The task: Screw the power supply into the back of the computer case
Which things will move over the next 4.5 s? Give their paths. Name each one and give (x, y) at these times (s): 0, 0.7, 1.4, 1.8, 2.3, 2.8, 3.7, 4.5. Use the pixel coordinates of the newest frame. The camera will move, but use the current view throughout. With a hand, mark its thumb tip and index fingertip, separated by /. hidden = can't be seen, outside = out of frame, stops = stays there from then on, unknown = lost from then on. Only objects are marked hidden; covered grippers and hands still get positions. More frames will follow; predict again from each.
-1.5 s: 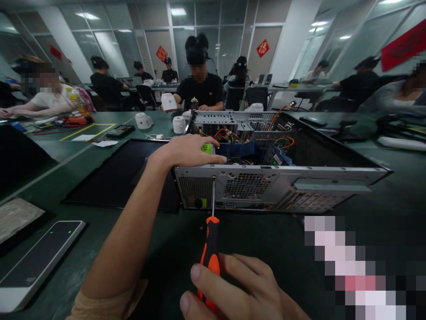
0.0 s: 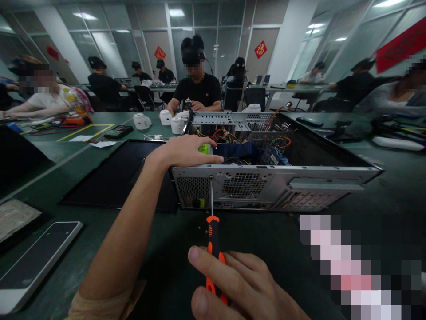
right hand: (208, 303)/(187, 292) (222, 298)/(200, 294) (226, 305)/(201, 290) (209, 296)/(206, 290) unknown

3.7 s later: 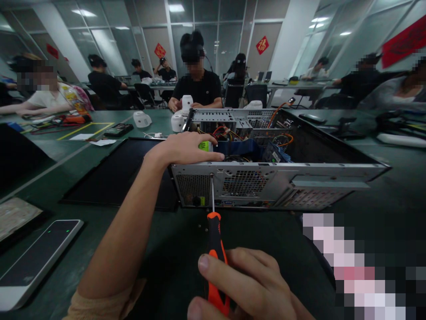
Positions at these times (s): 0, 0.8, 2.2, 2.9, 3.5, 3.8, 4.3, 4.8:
orange and black screwdriver: (215, 236) (207, 238) (212, 238) (214, 236) (206, 237) (210, 236) (201, 236) (215, 235)
right hand: (202, 294)/(190, 298) (204, 278)/(208, 294) (203, 278)/(188, 293) (217, 288)/(199, 294) (207, 278)/(194, 283) (199, 281)/(195, 270) (204, 279)/(192, 279) (198, 283)/(207, 278)

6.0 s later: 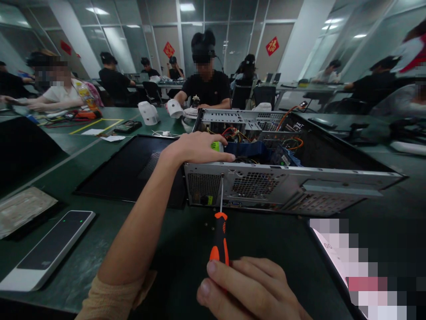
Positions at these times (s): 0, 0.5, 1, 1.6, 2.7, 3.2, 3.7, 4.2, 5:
orange and black screwdriver: (220, 235) (225, 235) (220, 233) (222, 234) (220, 234) (230, 235) (222, 235) (216, 235) (223, 234)
right hand: (212, 271)/(203, 280) (228, 299)/(209, 273) (212, 283)/(216, 269) (211, 307)/(214, 250) (212, 284)/(220, 278) (240, 262)/(244, 290) (226, 264)/(230, 283) (210, 266)/(209, 273) (219, 278)/(204, 287)

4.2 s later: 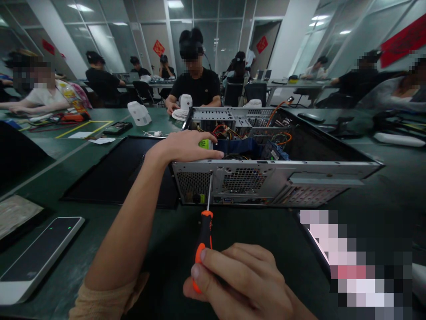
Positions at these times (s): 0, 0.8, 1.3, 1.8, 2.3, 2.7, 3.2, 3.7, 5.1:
orange and black screwdriver: (205, 232) (211, 231) (214, 231) (210, 231) (213, 232) (210, 233) (206, 232) (212, 233) (209, 233)
right hand: (199, 263)/(198, 270) (207, 274)/(191, 284) (210, 270)/(210, 285) (207, 275)/(198, 290) (211, 269)/(198, 286) (210, 277)/(220, 298) (211, 279)/(197, 289) (210, 279)/(192, 284) (198, 289)/(195, 279)

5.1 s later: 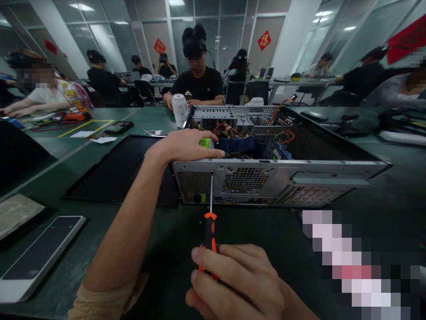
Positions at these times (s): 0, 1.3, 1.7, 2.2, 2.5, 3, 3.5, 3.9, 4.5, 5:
right hand: (199, 290)/(196, 280) (203, 279)/(201, 285) (200, 281)/(197, 287) (198, 286)/(191, 289) (204, 283)/(193, 295) (209, 294)/(190, 297) (209, 288)/(209, 300) (204, 293)/(188, 296) (208, 290)/(196, 295) (206, 293)/(184, 289)

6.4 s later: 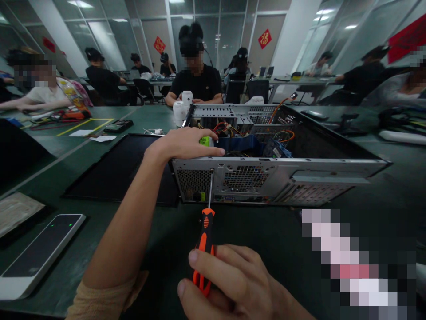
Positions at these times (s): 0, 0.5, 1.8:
orange and black screwdriver: (206, 230) (214, 231) (215, 231)
right hand: (201, 276)/(181, 285) (204, 283)/(197, 287) (210, 278)/(199, 290)

